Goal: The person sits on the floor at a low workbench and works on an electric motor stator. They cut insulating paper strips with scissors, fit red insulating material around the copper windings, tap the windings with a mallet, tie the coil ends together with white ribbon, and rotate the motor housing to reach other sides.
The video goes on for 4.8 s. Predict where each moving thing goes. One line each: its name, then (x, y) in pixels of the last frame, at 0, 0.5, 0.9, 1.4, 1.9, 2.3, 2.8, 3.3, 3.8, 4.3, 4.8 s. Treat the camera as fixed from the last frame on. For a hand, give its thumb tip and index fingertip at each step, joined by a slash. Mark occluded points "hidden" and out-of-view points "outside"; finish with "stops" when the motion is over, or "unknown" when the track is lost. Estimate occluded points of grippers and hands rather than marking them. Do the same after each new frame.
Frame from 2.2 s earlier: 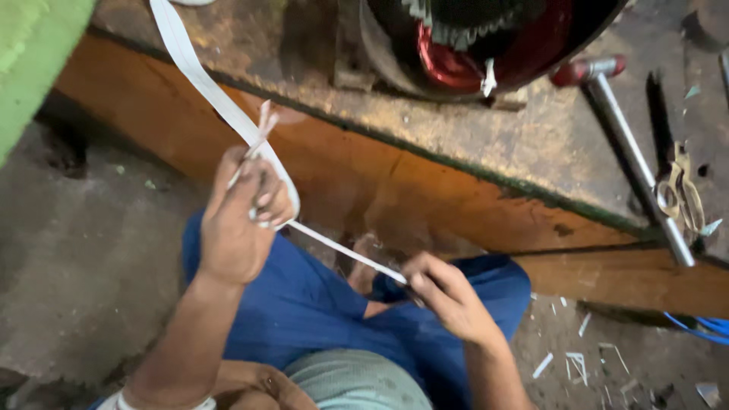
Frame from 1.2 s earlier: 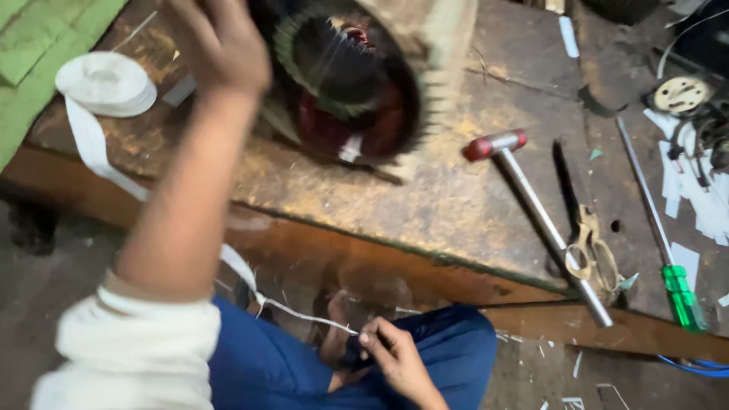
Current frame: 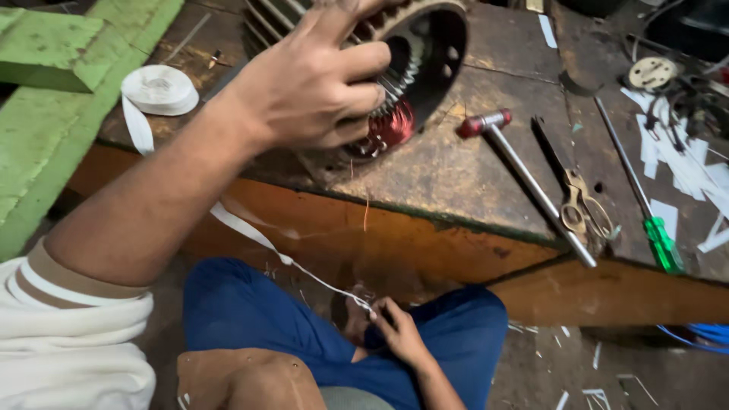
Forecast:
white ribbon: (239, 225) (283, 234) (251, 225) (263, 230) (191, 173) (192, 178) (267, 235) (242, 213) (257, 225) (259, 234) (205, 212)
left hand: (367, 116)/(357, 93) (349, 114)/(310, 23) (321, 102)/outside (315, 136)/(321, 124) (324, 152)/(323, 128) (328, 169)/(323, 127) (270, 155)/(239, 159) (373, 314)/(359, 259) (364, 305)/(359, 285) (324, 313)/(330, 307) (310, 219)/(308, 185)
right hand: (368, 310)/(370, 307) (487, 101)/(496, 81) (465, 90)/(468, 81) (379, 179)/(379, 156) (349, 164)/(352, 144) (349, 170)/(351, 144) (394, 210)/(368, 173) (390, 282)/(380, 271) (384, 345)/(381, 333) (410, 357)/(405, 356) (417, 252)/(405, 240)

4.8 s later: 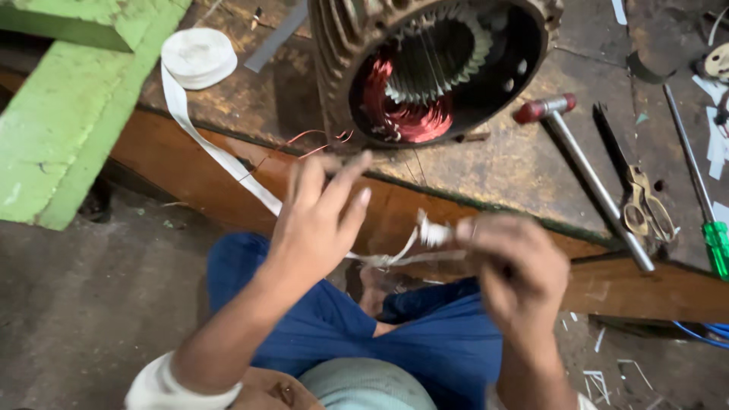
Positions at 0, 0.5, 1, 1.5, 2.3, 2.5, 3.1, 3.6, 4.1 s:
white ribbon: (260, 191) (262, 183) (260, 183) (275, 173) (228, 196) (252, 175) stops
left hand: (360, 201)/(360, 166) (367, 133)/(360, 133) (372, 135)/(364, 131) (375, 136)/(366, 135) (341, 231)/(338, 228) (349, 188)/(359, 170) (376, 147)/(367, 130) (364, 150)/(361, 125) (367, 138)/(360, 123)
right hand: (475, 245)/(468, 233) (403, 114)/(411, 96) (399, 119)/(403, 79) (434, 231)/(436, 207) (377, 228)/(365, 203) (369, 255)/(358, 248) (413, 113)/(412, 97) (390, 112)/(392, 103) (391, 111)/(390, 108)

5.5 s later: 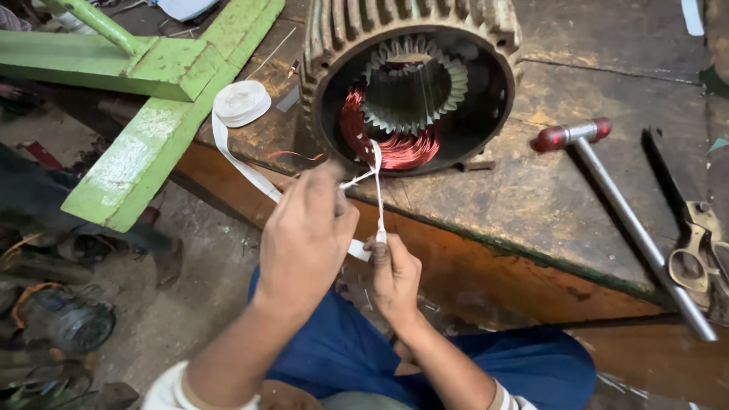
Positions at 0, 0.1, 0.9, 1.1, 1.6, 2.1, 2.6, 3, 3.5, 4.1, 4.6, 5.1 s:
white ribbon: (262, 184) (263, 184) (268, 187) (268, 196) (242, 203) (247, 193) (240, 187) (241, 188) (245, 190) (240, 187) (246, 185) (249, 187)
red-tipped mallet with metal handle: (636, 225) (636, 225) (636, 225) (636, 225) (617, 183) (491, 224) (488, 200) (469, 204) (538, 239) (477, 206) (394, 171) (443, 192)
left hand: (349, 207)/(343, 175) (343, 205)/(341, 189) (386, 132)/(390, 120) (399, 148)/(388, 147) (378, 149)/(338, 161) (389, 146)/(352, 151) (390, 149)/(354, 145) (389, 148)/(354, 156) (391, 150)/(358, 158) (384, 149)/(351, 164) (381, 154)/(355, 162) (383, 156)/(356, 158)
right hand: (372, 235)/(367, 231) (360, 250)/(362, 239) (349, 233)/(354, 239) (356, 247)/(363, 244) (613, 194)/(629, 173) (501, 247)/(488, 196) (491, 230)/(463, 171) (481, 223)/(462, 178) (509, 256)/(513, 223) (484, 226)/(495, 183) (420, 197)/(440, 158) (430, 205)/(454, 169)

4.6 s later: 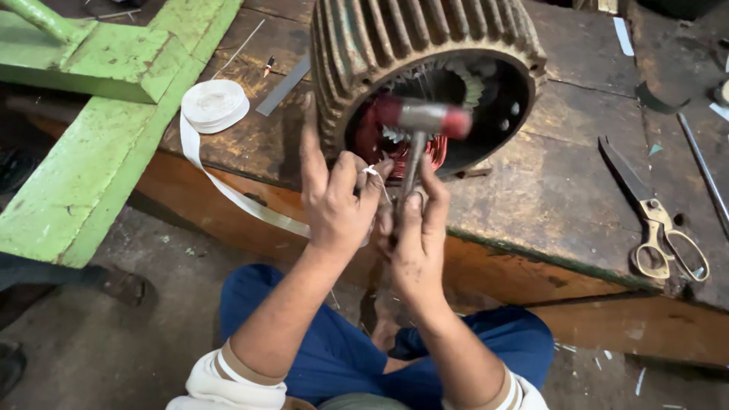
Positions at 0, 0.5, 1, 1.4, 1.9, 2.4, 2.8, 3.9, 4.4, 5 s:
white ribbon: (241, 200) (244, 203) (239, 203) (234, 201) (250, 206) (243, 211) (238, 224) (232, 209) (260, 209) (256, 212)
red-tipped mallet with metal handle: (408, 182) (458, 202) (447, 206) (555, 222) (560, 252) stops
brass-handled scissors: (652, 212) (652, 212) (652, 212) (652, 212) (652, 212) (652, 212) (652, 212) (652, 212) (652, 212) (667, 232)
left hand: (387, 163)/(358, 172) (389, 165)/(359, 167) (380, 166)/(353, 154) (375, 182)/(343, 174) (380, 225)/(371, 216) (358, 208)/(353, 200) (371, 224)/(372, 210) (376, 210)/(374, 196) (365, 215)/(373, 205) (353, 223)/(349, 212)
right hand: (432, 206)/(447, 167) (443, 214)/(459, 177) (444, 227)/(453, 193) (548, 243)/(555, 213) (405, 231)/(402, 206) (404, 213)/(399, 195) (394, 211)/(396, 198) (463, 143)/(470, 170) (510, 256)/(509, 252) (678, 293)/(694, 285)

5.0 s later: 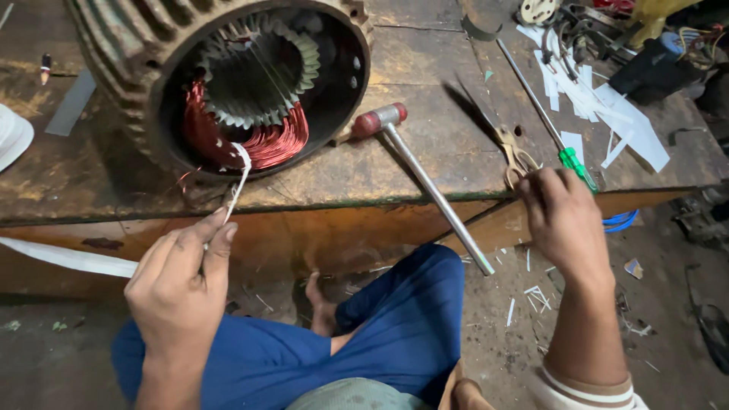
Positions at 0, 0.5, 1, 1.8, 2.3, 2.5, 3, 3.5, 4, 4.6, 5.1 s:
white ribbon: (80, 261) (33, 266) outside (6, 261) outside outside stops
brass-handled scissors: (506, 141) (555, 192) (305, 262) (460, 209) (496, 103) (484, 101) stops
left hand: (227, 227)/(218, 217) (213, 235)/(204, 225) (228, 221)/(217, 210) (47, 301)/(33, 292) unknown
right hand: (524, 188)/(533, 178) (549, 222)/(550, 222) (311, 294)/(337, 266) (457, 258)/(460, 242) (506, 149)/(513, 134) (385, 223)/(391, 201) (269, 316)/(261, 302) (248, 222)/(237, 218) (265, 202)/(246, 195) (250, 201)/(225, 169) (249, 192)/(261, 166)

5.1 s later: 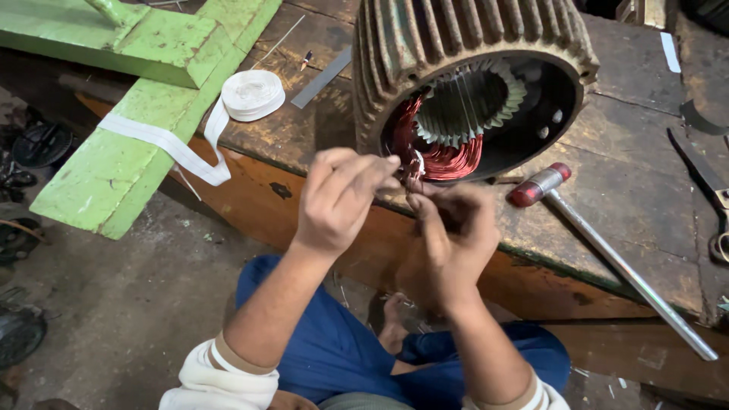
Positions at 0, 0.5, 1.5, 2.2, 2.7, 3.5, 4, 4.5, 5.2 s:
left hand: (383, 179)/(391, 158) (364, 175)/(387, 150) (375, 168)/(383, 150) (374, 159)/(403, 140) (374, 170)/(405, 143) (388, 162)/(390, 133) outside outside outside
right hand: (413, 199)/(433, 182) (395, 201)/(390, 182) (402, 197)/(404, 178) (401, 180)/(415, 170) (397, 164)/(413, 156) (401, 199)/(394, 161) (541, 263)/(562, 246) (552, 252)/(564, 224) (553, 265)/(573, 232)

